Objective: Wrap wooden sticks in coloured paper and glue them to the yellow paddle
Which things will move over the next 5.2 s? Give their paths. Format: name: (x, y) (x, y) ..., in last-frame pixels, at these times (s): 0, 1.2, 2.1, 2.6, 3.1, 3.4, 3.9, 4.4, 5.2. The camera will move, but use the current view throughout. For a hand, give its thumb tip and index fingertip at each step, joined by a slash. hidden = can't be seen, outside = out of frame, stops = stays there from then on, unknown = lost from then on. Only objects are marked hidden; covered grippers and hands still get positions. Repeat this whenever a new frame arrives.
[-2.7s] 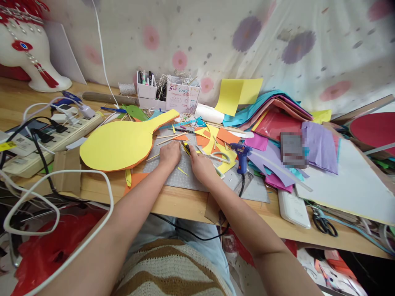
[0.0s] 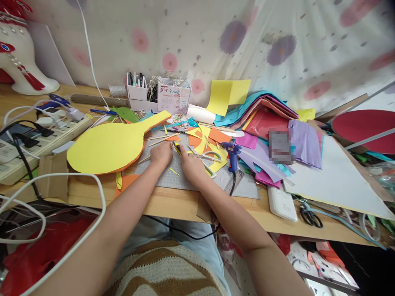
yellow and black utility knife: (178, 149) (178, 150) (177, 148) (178, 150) (178, 149) (177, 149) (201, 135) (203, 142) (203, 142)
thin wooden stick: (146, 160) (146, 159) (146, 159) (146, 159) (147, 159) (147, 159) (148, 155) (182, 153) (182, 156)
left hand: (171, 145)/(170, 148) (171, 145)/(170, 148) (171, 145)/(170, 148) (171, 145)/(171, 148) (171, 145)/(171, 148) (171, 145)/(171, 147) (175, 146)/(175, 146) (182, 152)/(180, 153) (194, 157)/(185, 159)
right hand: (185, 156)/(181, 145) (185, 157)/(182, 145) (185, 158)/(181, 145) (186, 159)/(182, 146) (185, 159)/(182, 146) (185, 157)/(181, 145) (201, 144)/(202, 132) (189, 147)/(190, 154) (189, 145)/(189, 158)

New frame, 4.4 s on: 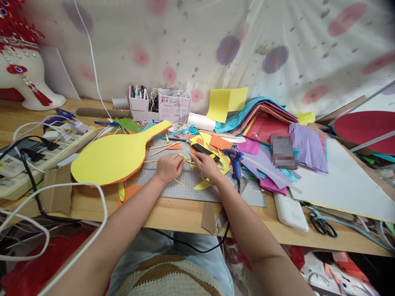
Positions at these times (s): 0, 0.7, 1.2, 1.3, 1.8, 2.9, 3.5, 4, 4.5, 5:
thin wooden stick: (184, 161) (185, 165) (186, 165) (187, 165) (185, 164) (183, 157) (181, 153) (175, 149) (175, 149) (176, 154)
left hand: (184, 160)/(182, 161) (196, 165)/(187, 168) (203, 166)/(188, 172) (202, 166)/(189, 172) (197, 165)/(185, 171) (185, 158)/(177, 160) (182, 152)/(177, 156) (179, 147)/(173, 151) (180, 150)/(176, 152) (178, 155)/(179, 155)
right hand: (191, 155)/(192, 162) (191, 153)/(192, 166) (191, 158)/(190, 165) (191, 159)/(191, 165) (189, 159)/(192, 165) (188, 158)/(186, 159) (186, 152)/(188, 158) (188, 144)/(189, 150) (198, 149)/(198, 146) (207, 175)/(209, 163)

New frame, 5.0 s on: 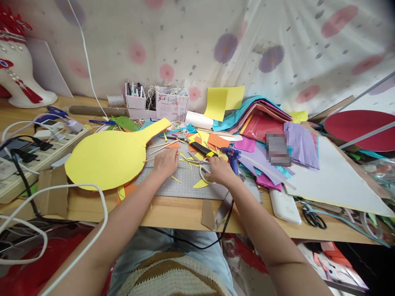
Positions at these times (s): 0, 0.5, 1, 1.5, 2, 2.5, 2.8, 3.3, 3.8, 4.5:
white-handled scissors: (203, 167) (205, 155) (192, 161) (192, 162) (192, 162) (191, 163) (196, 156) (195, 160) (198, 160) (203, 160)
left hand: (177, 155)/(178, 154) (180, 154)/(182, 152) (178, 155)/(181, 152) (178, 155)/(181, 154) (178, 156)/(180, 157) (179, 157)/(182, 157) (178, 156)/(181, 157) (183, 155)/(174, 163) (204, 132)/(202, 127) (150, 143)/(136, 130)
right hand: (206, 174)/(208, 162) (202, 165)/(205, 156) (187, 171)/(193, 164) (184, 172)/(194, 168) (186, 168)/(195, 168) (185, 168)/(193, 167) (192, 160)/(197, 161) (198, 158)/(198, 153) (192, 153)/(192, 151) (166, 157)/(172, 156)

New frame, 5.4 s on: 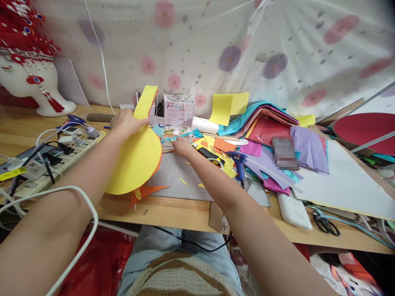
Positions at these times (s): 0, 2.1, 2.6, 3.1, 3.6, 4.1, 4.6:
yellow paddle: (137, 152) (169, 167) (183, 169) stops
bunch of wooden sticks: (169, 146) (191, 149) (198, 143) (198, 141) (179, 166) (182, 166) (183, 159)
left hand: (150, 122)/(135, 117) (158, 147)/(157, 146) (175, 141)/(171, 135) (178, 146)/(174, 143) (162, 139)/(160, 134) (172, 147)/(170, 149) (168, 153)/(167, 151)
right hand: (175, 151)/(173, 146) (190, 157)/(190, 156) (197, 148)/(200, 150) (194, 150)/(196, 151) (183, 165)/(181, 161) (189, 168)/(189, 166) (192, 162)/(193, 162)

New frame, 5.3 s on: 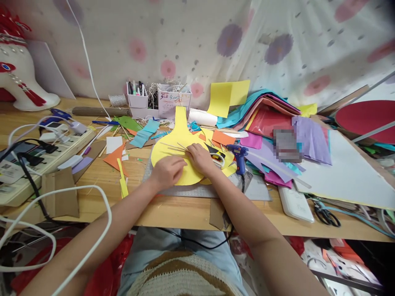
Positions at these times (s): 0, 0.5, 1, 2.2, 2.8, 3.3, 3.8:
bunch of wooden sticks: (176, 149) (187, 136) (184, 147) (187, 139) (181, 146) (184, 149) (175, 141)
left hand: (179, 165)/(185, 161) (185, 171)/(192, 165) (179, 163)/(188, 163) (185, 163)/(188, 153) (186, 163)/(186, 152) stops
right hand: (187, 152)/(187, 153) (195, 143)/(196, 147) (189, 150)/(188, 151) (198, 143)/(194, 144) (190, 147)/(186, 144) (200, 129)/(199, 133) (175, 139)/(177, 138)

